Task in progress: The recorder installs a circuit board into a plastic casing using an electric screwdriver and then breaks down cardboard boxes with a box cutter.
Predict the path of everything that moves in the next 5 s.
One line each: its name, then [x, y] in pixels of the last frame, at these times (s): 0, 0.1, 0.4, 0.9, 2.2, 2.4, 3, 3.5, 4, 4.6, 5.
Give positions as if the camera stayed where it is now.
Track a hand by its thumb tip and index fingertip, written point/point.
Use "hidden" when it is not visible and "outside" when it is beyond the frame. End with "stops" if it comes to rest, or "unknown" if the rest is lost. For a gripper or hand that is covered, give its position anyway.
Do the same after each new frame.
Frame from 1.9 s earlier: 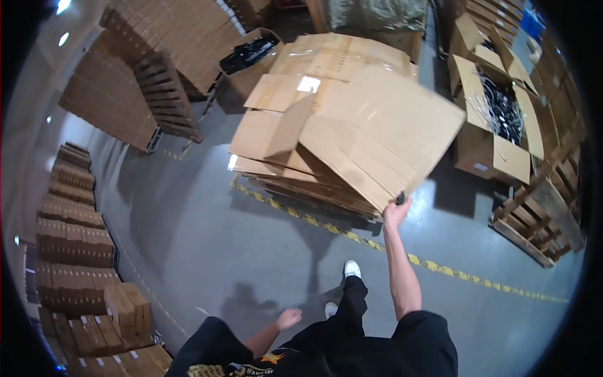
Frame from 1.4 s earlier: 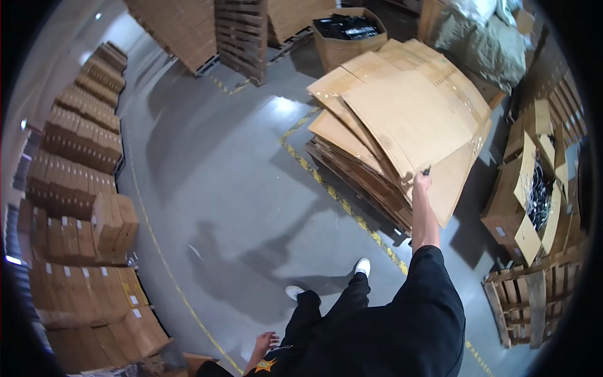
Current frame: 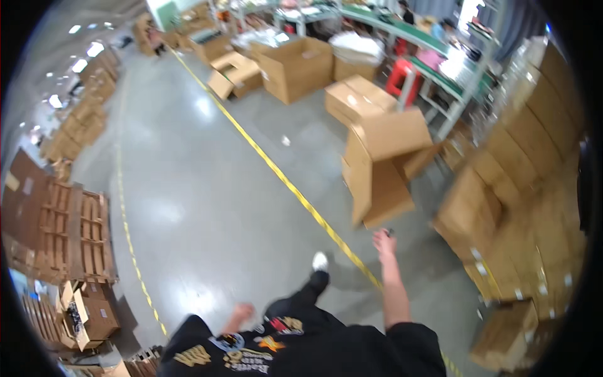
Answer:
black box cutter: [388, 232] [392, 213] [393, 178] [394, 152] [246, 230] [239, 247] [141, 265] [136, 276] [163, 238] [165, 235] [176, 234]
large taped cardboard box: [388, 165] [388, 165] [388, 165] [380, 151] [190, 254] [190, 254] [190, 254] [196, 243] [215, 263] [202, 284] [190, 291]
left hand: [253, 310]/[255, 308] [269, 314]/[271, 313] [282, 283]/[286, 285] [297, 289]/[300, 292] [237, 326]/[240, 324] [218, 334]/[221, 331] [177, 324]/[180, 322] [166, 311]/[168, 309] [147, 270]/[149, 270] [158, 255]/[156, 259] [149, 270]/[149, 271]
right hand: [379, 235]/[377, 236] [383, 212]/[383, 212] [389, 181]/[391, 184] [389, 146]/[388, 155] [243, 236]/[245, 238] [236, 253]/[238, 252] [141, 266]/[141, 261] [137, 278]/[137, 275] [163, 236]/[163, 237] [165, 235]/[167, 233] [176, 234]/[178, 232]

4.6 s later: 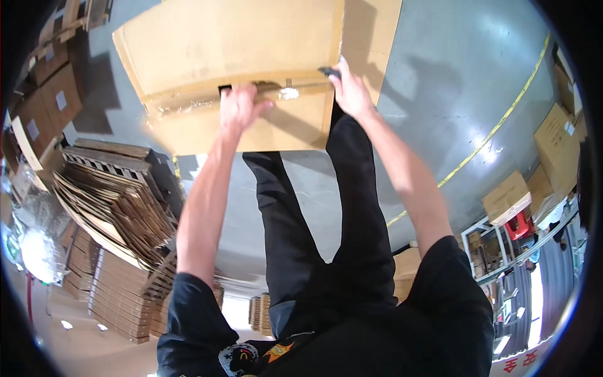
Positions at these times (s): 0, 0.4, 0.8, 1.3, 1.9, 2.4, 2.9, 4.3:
black box cutter: [331, 73] [352, 94] [328, 85] outside [147, 99] [147, 46] [134, 91] [334, 168]
large taped cardboard box: [259, 71] [241, 98] [250, 77] [267, 74] [279, 60] [274, 48] [253, 62] [236, 81]
left hand: [270, 105]/[253, 98] [256, 209]/[248, 199] [221, 58]/[224, 69] [221, 66]/[221, 71] [242, 59]/[244, 55] [277, 43]/[284, 46] [267, 51]/[279, 55] [164, 171]/[152, 140]
right hand: [334, 79]/[337, 73] [353, 101]/[358, 96] [329, 90]/[332, 83] outside [141, 99]/[145, 93] [143, 37]/[146, 24] [137, 92]/[139, 85] [334, 158]/[343, 140]

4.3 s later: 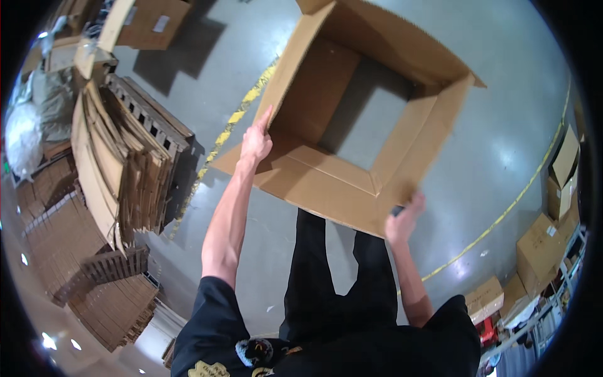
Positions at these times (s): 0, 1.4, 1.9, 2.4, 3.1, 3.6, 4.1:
black box cutter: [398, 210] hidden [109, 170] [143, 178] [174, 261] [280, 373] [277, 364]
large taped cardboard box: [358, 118] [75, 342] [73, 219] [92, 188] [88, 195] hidden hidden
left hand: [262, 142]/[272, 111] outside [94, 221]/[88, 211] [129, 238]/[134, 234] [138, 227]/[142, 230] [249, 288]/[248, 276] [345, 362]/[348, 360]

